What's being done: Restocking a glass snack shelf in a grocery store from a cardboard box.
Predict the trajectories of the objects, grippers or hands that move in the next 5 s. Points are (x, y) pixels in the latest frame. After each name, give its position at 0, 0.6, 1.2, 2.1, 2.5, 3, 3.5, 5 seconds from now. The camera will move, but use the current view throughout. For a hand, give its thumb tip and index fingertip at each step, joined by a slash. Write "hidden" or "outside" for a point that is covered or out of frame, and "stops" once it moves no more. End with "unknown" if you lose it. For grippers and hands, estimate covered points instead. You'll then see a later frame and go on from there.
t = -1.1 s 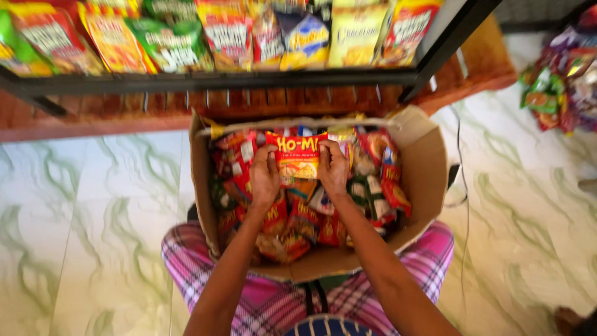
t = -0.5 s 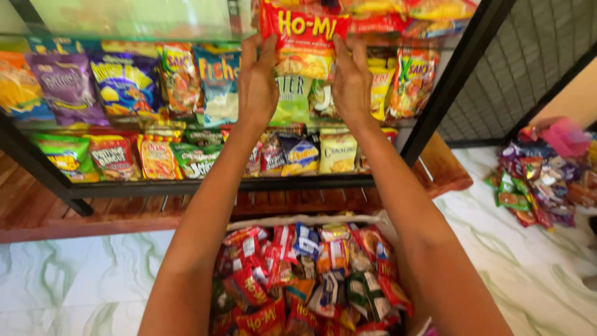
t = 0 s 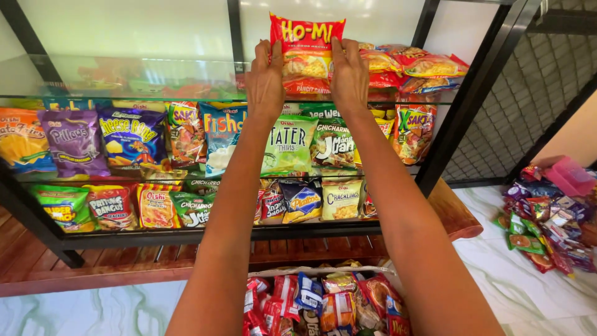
red and blue Ho-Mi noodle packet: (254, 326) (254, 326) (254, 326) (254, 326) (254, 326) outside outside outside
left hand: (270, 77)/(275, 40) (279, 66)/(280, 61) (282, 141)/(283, 114) (263, 328)/(264, 307) outside/(257, 316) outside outside (236, 297)/(232, 288)
right hand: (340, 63)/(335, 38) (335, 58)/(333, 55) (322, 115)/(317, 102) (318, 293)/(313, 286) (325, 312)/(322, 307) (268, 327)/(267, 320) outside/(247, 331) (296, 286)/(298, 274)

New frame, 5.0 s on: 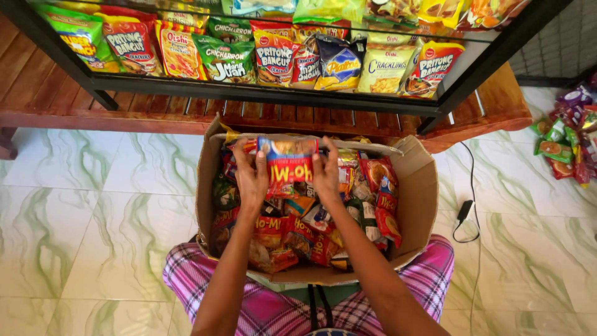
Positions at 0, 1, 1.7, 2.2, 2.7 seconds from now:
red and blue Ho-Mi noodle packet: (288, 161) outside outside outside outside
left hand: (257, 150)/(253, 143) outside outside outside outside
right hand: (314, 152)/(317, 143) outside outside outside outside

